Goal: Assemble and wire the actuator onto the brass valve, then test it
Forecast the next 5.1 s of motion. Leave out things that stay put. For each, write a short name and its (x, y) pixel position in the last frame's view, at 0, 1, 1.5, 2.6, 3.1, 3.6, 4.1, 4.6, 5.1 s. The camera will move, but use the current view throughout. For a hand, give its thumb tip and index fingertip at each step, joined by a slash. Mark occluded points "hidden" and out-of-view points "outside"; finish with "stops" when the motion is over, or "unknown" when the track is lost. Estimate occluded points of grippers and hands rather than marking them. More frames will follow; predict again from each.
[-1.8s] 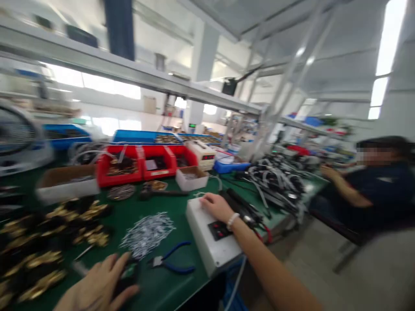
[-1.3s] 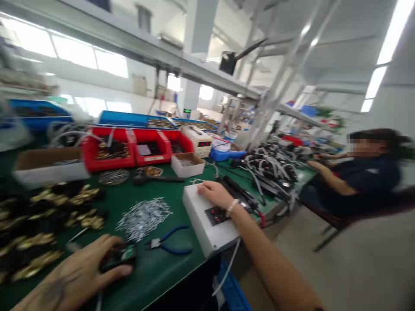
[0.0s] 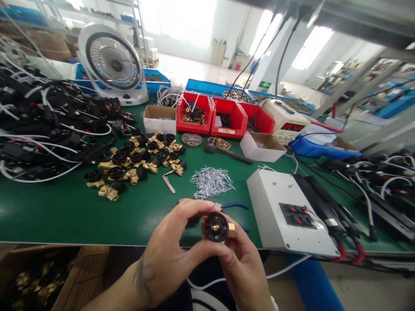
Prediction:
brass valve with black collar: (218, 228) (247, 244) (222, 239) (236, 236) (242, 247) (243, 250) (192, 216) (197, 220) (199, 220)
black actuator with white cable: (192, 219) (192, 219) (203, 195) (236, 208) (235, 215) (235, 217) (188, 200) (193, 203) (196, 202)
left hand: (220, 239)/(210, 205) (199, 214)/(191, 192) (190, 186)/(201, 180) (235, 250)/(224, 193) (235, 254)/(227, 202) (236, 256)/(228, 211) (189, 220)/(181, 195) (195, 223)/(187, 197) (198, 223)/(191, 197)
right hand: (221, 247)/(219, 213) (247, 253)/(246, 224) (232, 249)/(220, 223) (246, 237)/(235, 218) (280, 229)/(250, 208) (269, 206)/(237, 200) (251, 192)/(256, 184) (226, 193)/(221, 191) (228, 189)/(224, 188)

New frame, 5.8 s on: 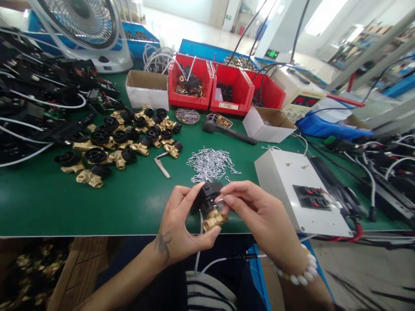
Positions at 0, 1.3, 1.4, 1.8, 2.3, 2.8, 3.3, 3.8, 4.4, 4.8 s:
small silver retaining pin: (219, 200) (211, 200) (210, 200) (209, 205) (213, 199) stops
blue-handled cutting pliers: hidden hidden hidden hidden (229, 201) (305, 190) (354, 195) (309, 196) (274, 196) (264, 193)
right hand: (225, 195)/(220, 194) (220, 195)/(213, 203) (220, 195)/(212, 202) (218, 201)/(211, 204) (229, 217)/(235, 195) (331, 205)/(280, 196) (292, 206)/(286, 191) unknown

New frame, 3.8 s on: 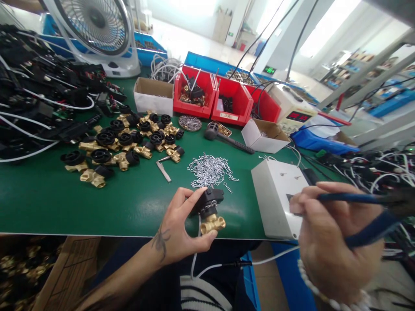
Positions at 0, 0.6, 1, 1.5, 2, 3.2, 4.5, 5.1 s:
blue-handled cutting pliers: (300, 204) (269, 203) (259, 201) (246, 207) (228, 215) stops
black rubber mallet: (223, 139) (223, 139) (223, 139) (223, 139) (222, 138) (370, 192) (262, 214) (274, 208)

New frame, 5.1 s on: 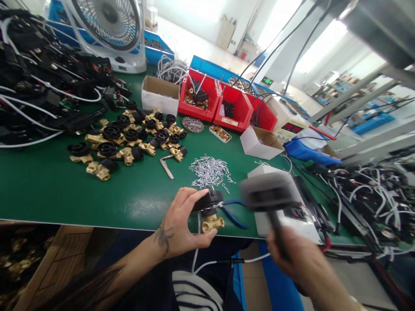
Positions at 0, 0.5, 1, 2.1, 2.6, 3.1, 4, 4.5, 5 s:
black rubber mallet: (272, 207) (251, 213) (343, 207) (324, 209) (235, 218) (264, 207) (219, 198) (279, 209) (242, 215)
left hand: (209, 226)/(209, 191) (209, 225)/(210, 191) (211, 225)/(210, 190) (212, 225)/(211, 191) (212, 225)/(212, 191) (211, 223)/(209, 190) (211, 225)/(211, 205) (214, 223)/(207, 210) (214, 225)/(207, 212)
right hand: (288, 225)/(282, 260) (269, 228)/(277, 264) (309, 224)/(292, 259) (295, 227)/(287, 262) (267, 231)/(278, 262) (254, 236)/(254, 242) (217, 229)/(210, 206) (269, 229)/(260, 229) (262, 234)/(271, 252)

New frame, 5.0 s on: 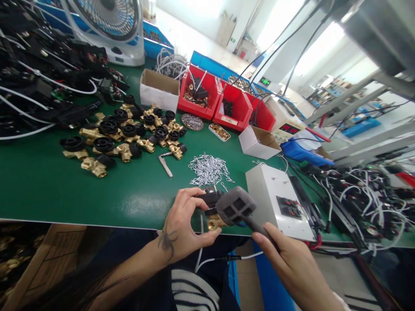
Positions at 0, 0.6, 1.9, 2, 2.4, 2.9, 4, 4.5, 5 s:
black rubber mallet: (243, 214) (291, 215) (257, 212) (261, 209) (225, 202) hidden (237, 219) (280, 213) (229, 207)
right hand: (262, 233)/(269, 250) (271, 233)/(269, 246) (241, 231)/(249, 240) (238, 229)/(243, 233) (215, 225)/(212, 213) unknown

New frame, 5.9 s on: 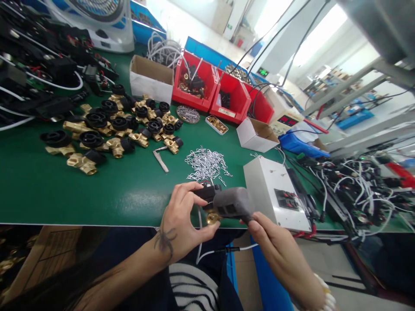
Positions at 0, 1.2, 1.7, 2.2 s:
black rubber mallet: (240, 210) (292, 207) (236, 208) (294, 204)
right hand: (253, 221)/(251, 235) (269, 211)/(264, 231) (248, 215)/(251, 232) (268, 208)/(265, 229)

